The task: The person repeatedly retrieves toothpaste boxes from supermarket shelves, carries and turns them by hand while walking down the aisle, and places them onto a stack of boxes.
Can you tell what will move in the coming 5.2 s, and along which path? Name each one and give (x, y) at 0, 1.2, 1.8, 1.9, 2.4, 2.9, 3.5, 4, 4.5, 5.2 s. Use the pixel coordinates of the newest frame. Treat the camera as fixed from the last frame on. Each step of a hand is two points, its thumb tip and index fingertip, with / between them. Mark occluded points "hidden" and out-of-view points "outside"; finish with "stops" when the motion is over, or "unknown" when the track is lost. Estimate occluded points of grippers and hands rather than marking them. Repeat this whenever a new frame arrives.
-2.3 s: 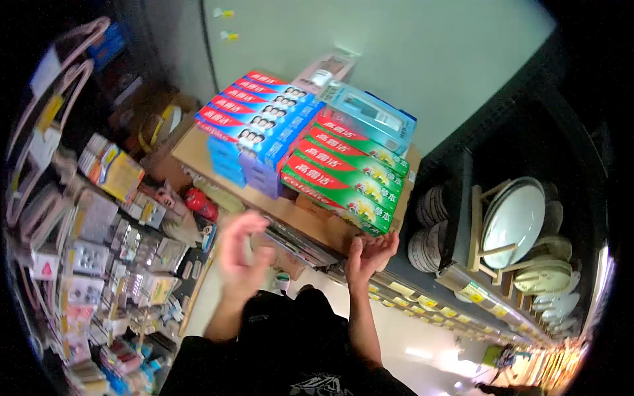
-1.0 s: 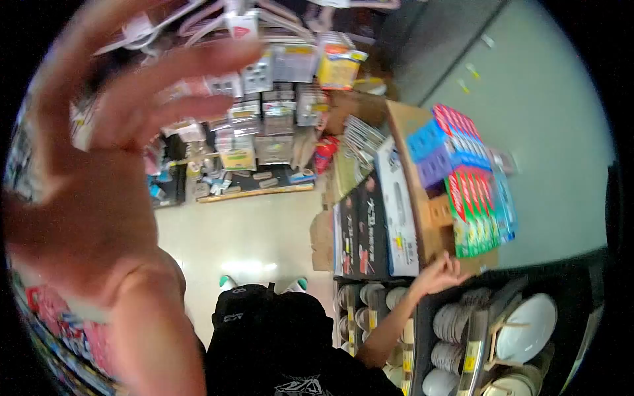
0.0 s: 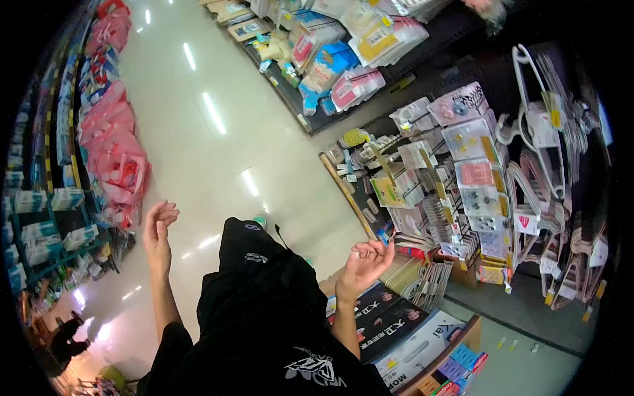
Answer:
left hand: (159, 219)/(166, 202) (109, 212)/(137, 186) (96, 206)/(116, 184) (98, 196)/(118, 177) (91, 173)/(112, 158) (96, 116)/(121, 106) (94, 89)/(117, 90) (142, 57)/(138, 58) (117, 40)/(113, 45) outside
right hand: (354, 252)/(392, 241) (278, 208)/(313, 180) (235, 109)/(259, 72) (230, 97)/(253, 60) (221, 85)/(244, 54) (222, 55)/(245, 33) (212, 48)/(230, 32) (184, 39)/(193, 28) (139, 27)/(146, 20) outside

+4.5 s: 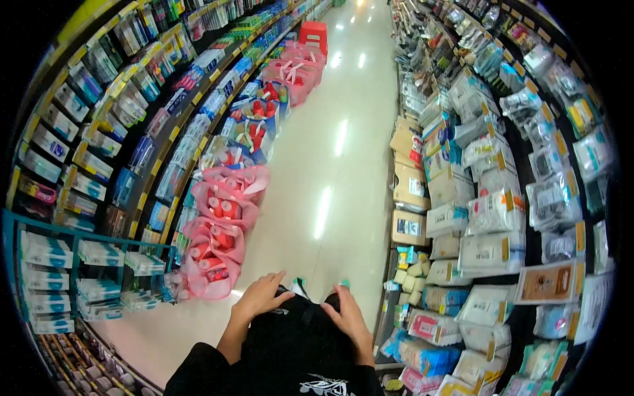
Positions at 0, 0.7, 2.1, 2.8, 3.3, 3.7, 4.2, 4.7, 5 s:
left hand: (291, 295)/(282, 273) (364, 188)/(351, 174) (320, 68)/(311, 68) (343, 39)/(336, 38) (346, 31)/(339, 32) (340, 21)/(334, 22) (325, 21)/(316, 24) (289, 17)/(286, 22) (258, 15)/(256, 23)
right hand: (325, 306)/(338, 286) (377, 192)/(380, 177) (336, 79)/(336, 79) (351, 44)/(351, 44) (351, 38)/(349, 39) (348, 27)/(347, 28) (331, 25)/(326, 25) (293, 20)/(288, 19) (266, 15)/(263, 15)

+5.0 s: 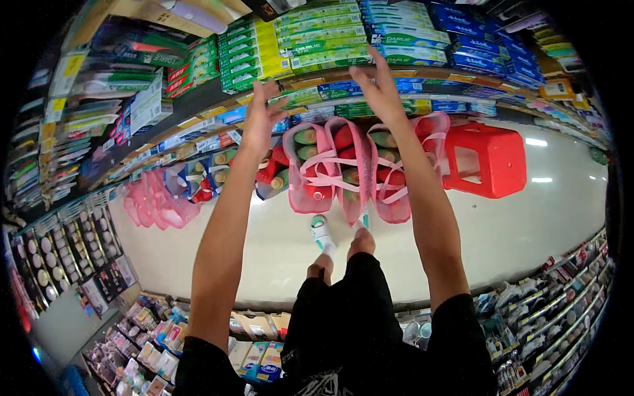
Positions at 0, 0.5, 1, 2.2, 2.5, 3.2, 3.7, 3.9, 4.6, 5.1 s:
green Darlie toothpaste box: (325, 49) (325, 48) (281, 240) (196, 380) (187, 372) (155, 357) (143, 349) (135, 347) (124, 335) (107, 316)
left hand: (257, 83)/(273, 84) (265, 39)/(276, 49) (261, 272)/(257, 263) outside/(202, 388) outside/(193, 385) (158, 384)/(164, 371) (144, 366)/(150, 362) (141, 362)/(142, 358) (127, 348)/(129, 345) (107, 329)/(111, 326)
right hand: (352, 72)/(367, 50) (345, 51)/(367, 34) (308, 251)/(315, 221) (202, 382)/(187, 379) (197, 371)/(180, 366) (151, 351)/(142, 345) (137, 343)/(131, 336) (127, 343)/(122, 335) (115, 332)/(114, 323) (96, 309)/(101, 304)

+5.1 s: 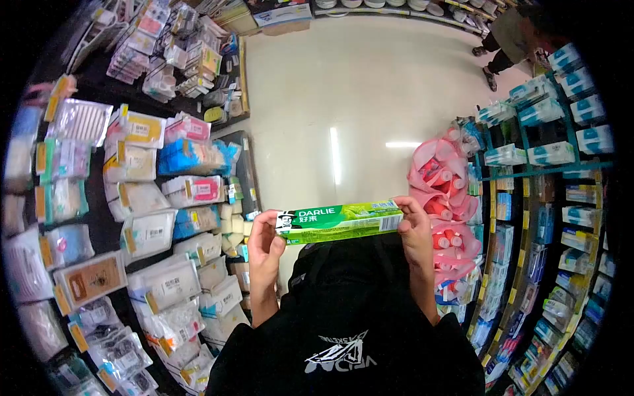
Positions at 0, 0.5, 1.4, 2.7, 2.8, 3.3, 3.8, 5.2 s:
green Darlie toothpaste box: (339, 222) (345, 117) outside outside outside outside outside outside
left hand: (283, 237)/(278, 212) (284, 116)/(285, 119) outside/(279, 1) outside outside outside outside outside
right hand: (404, 226)/(392, 200) (411, 110)/(394, 106) outside outside outside outside outside outside

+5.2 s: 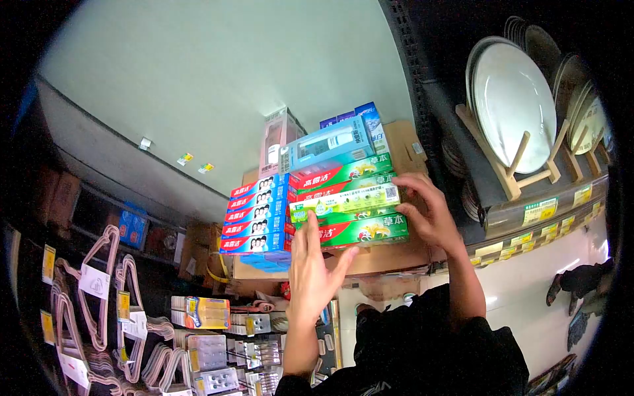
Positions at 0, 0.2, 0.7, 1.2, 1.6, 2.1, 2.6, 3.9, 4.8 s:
green Darlie toothpaste box: (344, 202) (342, 191) (336, 168) (334, 167) (332, 171) (332, 171) (332, 171) hidden hidden
left hand: (351, 249)/(310, 211) (351, 237)/(307, 204) (346, 210)/(310, 183) (351, 209)/(315, 185) (344, 217)/(318, 189) (391, 328)/(386, 315) (388, 340)/(378, 328) outside outside
right hand: (401, 209)/(397, 181) (398, 195)/(391, 170) (387, 170)/(386, 147) (385, 168)/(382, 149) (400, 175)/(397, 149) (406, 333)/(405, 314) (381, 352)/(371, 343) outside outside

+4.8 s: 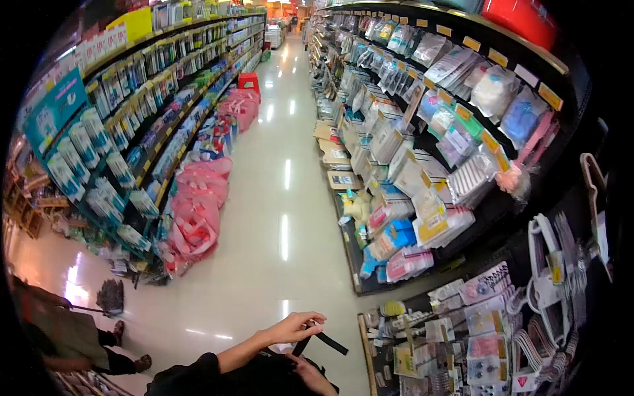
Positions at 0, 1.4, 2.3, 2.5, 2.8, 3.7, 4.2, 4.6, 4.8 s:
left hand: (320, 329)/(324, 318) (249, 156)/(251, 157) (259, 121)/(259, 127) (264, 123)/(268, 128) (268, 113)/(271, 120) (251, 88)/(253, 93) (251, 84)/(252, 87) (247, 82)/(249, 86) (247, 85)/(248, 89)
right hand: (292, 366)/(287, 358) (256, 179)/(249, 186) (273, 116)/(265, 125) (281, 103)/(271, 115) (286, 92)/(275, 99) (260, 84)/(257, 88) (260, 81)/(262, 83) (256, 83)/(256, 84) (255, 81)/(254, 82)

